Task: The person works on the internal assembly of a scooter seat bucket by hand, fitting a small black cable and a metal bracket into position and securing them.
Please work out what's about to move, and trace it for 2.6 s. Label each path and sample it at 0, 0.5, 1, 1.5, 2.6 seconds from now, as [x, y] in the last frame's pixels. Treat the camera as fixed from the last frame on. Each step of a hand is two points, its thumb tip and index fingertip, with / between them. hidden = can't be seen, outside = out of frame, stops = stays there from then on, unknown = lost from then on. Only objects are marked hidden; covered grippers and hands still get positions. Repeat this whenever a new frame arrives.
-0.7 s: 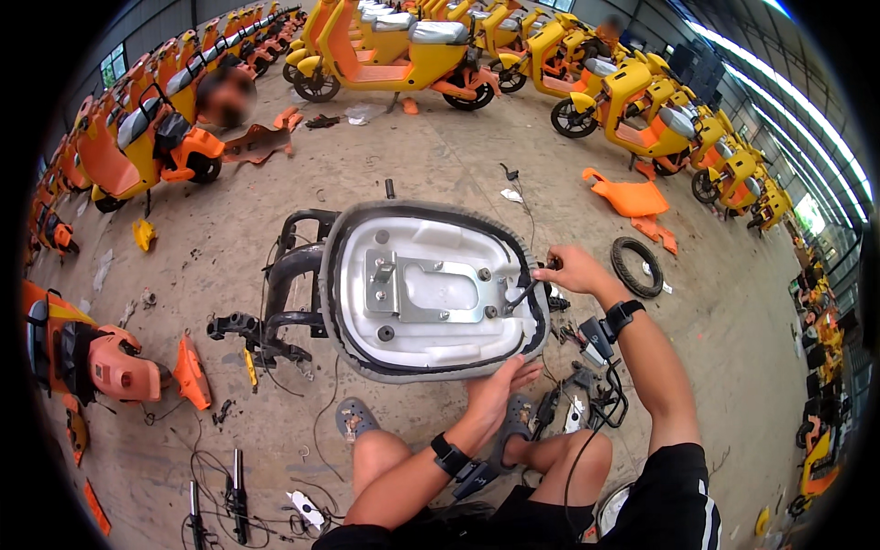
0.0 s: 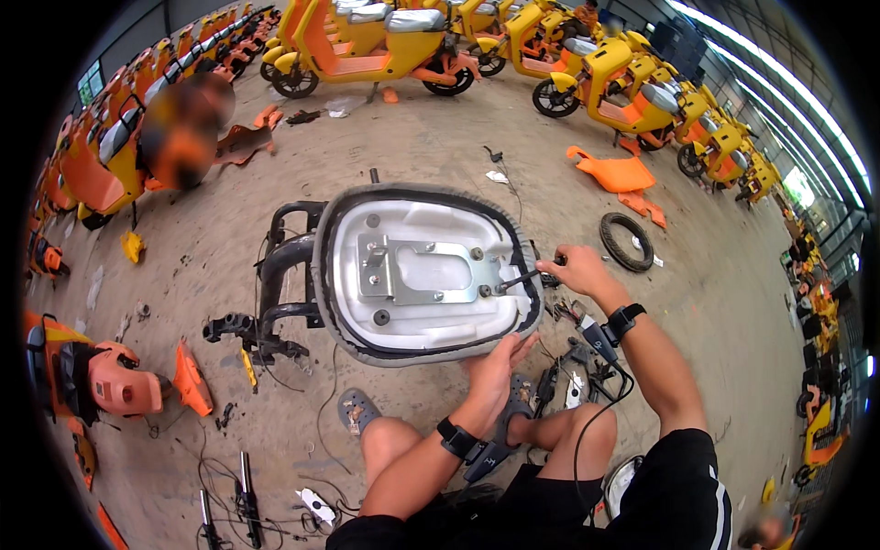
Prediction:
black L-shaped wrench: [524, 276] [524, 289] [523, 289] [517, 290] [515, 295]
right hand: [538, 267]/[562, 266] [546, 289]/[569, 297] [546, 291]/[564, 301] [538, 290]/[546, 272] [531, 308]/[533, 296]

